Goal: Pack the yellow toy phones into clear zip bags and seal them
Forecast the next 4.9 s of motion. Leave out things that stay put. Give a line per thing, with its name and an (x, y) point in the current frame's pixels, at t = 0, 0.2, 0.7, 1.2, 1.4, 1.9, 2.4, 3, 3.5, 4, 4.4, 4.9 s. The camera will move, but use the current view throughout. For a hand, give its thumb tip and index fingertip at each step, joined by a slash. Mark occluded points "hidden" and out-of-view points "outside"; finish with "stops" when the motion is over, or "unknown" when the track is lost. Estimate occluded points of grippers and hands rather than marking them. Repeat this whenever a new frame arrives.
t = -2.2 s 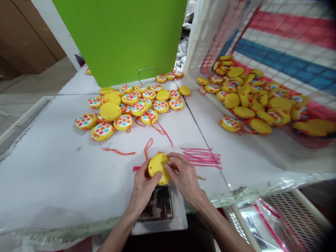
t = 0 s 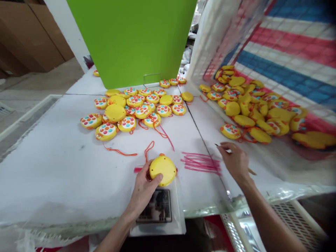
yellow toy phone with orange cord: (163, 171) (162, 172) (171, 128) (172, 166) (175, 177) (161, 168) (160, 174) (160, 209) (161, 207) (161, 205) stops
clear plastic bag: (158, 202) (158, 202) (158, 202) (158, 202) (158, 202) (160, 203) (155, 208) (156, 207) (155, 206) (155, 204) (156, 204) (157, 208)
thin wooden-handled tool with dark tip: (236, 160) (239, 161) (246, 164) stops
left hand: (162, 173)/(157, 161) (160, 173)/(155, 161) (153, 183)/(152, 178) (157, 182)/(161, 183) (154, 183)/(160, 171) (161, 183)/(160, 190) (144, 175)/(147, 174) (148, 179)/(155, 176) (148, 178)/(152, 178) (147, 178)/(146, 180) (143, 176)/(143, 178) (143, 184)/(141, 188)
right hand: (218, 148)/(218, 150) (226, 151)/(226, 149) (177, 133)/(174, 130) (178, 164)/(176, 161) (181, 177)/(177, 167) (167, 170)/(165, 162) (168, 173)/(164, 160) (152, 176)/(149, 177) (179, 162)/(177, 164) (188, 170)/(185, 170) (175, 177)/(177, 177) (178, 179)/(174, 185)

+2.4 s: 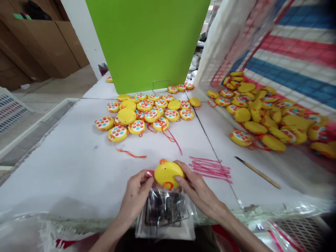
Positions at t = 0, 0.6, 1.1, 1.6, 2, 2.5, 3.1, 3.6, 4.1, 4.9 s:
yellow toy phone with orange cord: (169, 176) (170, 211) (170, 209) (170, 207) (171, 205) (172, 207) (25, 113) hidden hidden hidden
yellow toy phone with orange cord: (118, 134) (118, 134) (118, 134) (118, 134) (118, 134) (118, 134) (118, 134) (120, 135) (146, 166) (166, 175)
clear plastic bag: (165, 209) (165, 209) (165, 207) (165, 206) (165, 206) (167, 210) (22, 113) hidden hidden hidden
left hand: (154, 176)/(157, 176) (157, 181)/(164, 178) (157, 179)/(161, 180) (156, 179)/(155, 182) (153, 177)/(152, 179) (153, 185)/(150, 189) (86, 146)/(81, 136) (117, 142)/(119, 130) (150, 175)/(150, 160) (161, 178)/(163, 170)
right hand: (178, 175)/(172, 163) (161, 178)/(158, 178) (188, 165)/(185, 167) (196, 174)/(193, 173) (184, 180)/(185, 181) (186, 182)/(182, 188) (182, 184)/(179, 188) (182, 185)/(179, 188) (151, 175)/(151, 159) (166, 181)/(165, 171)

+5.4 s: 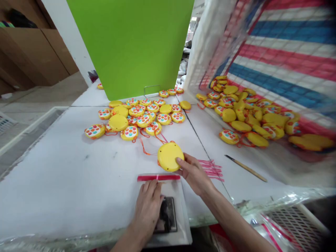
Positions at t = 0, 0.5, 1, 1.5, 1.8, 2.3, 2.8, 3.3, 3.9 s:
yellow toy phone with orange cord: (171, 157) (176, 179) (165, 169) (162, 180) (164, 202) (161, 218) (161, 219) (167, 211) (168, 210)
clear plastic bag: (163, 210) (163, 210) (164, 211) (161, 214) (160, 214) (162, 216) (162, 217) (162, 212) (163, 213)
left hand: (162, 194)/(164, 185) (156, 191)/(160, 185) (158, 189)/(163, 188) (142, 181)/(143, 180) (148, 178)/(150, 184) (149, 186)/(154, 183) (150, 187)/(154, 193) (151, 185)/(153, 189) (152, 184)/(151, 188)
right hand: (178, 156)/(174, 154) (183, 176)/(179, 171) (172, 174)/(169, 163) (169, 179)/(165, 168) (167, 185)/(162, 190) (152, 184)/(150, 186) (153, 183)/(152, 186) (224, 164)/(222, 168) (178, 181)/(178, 180)

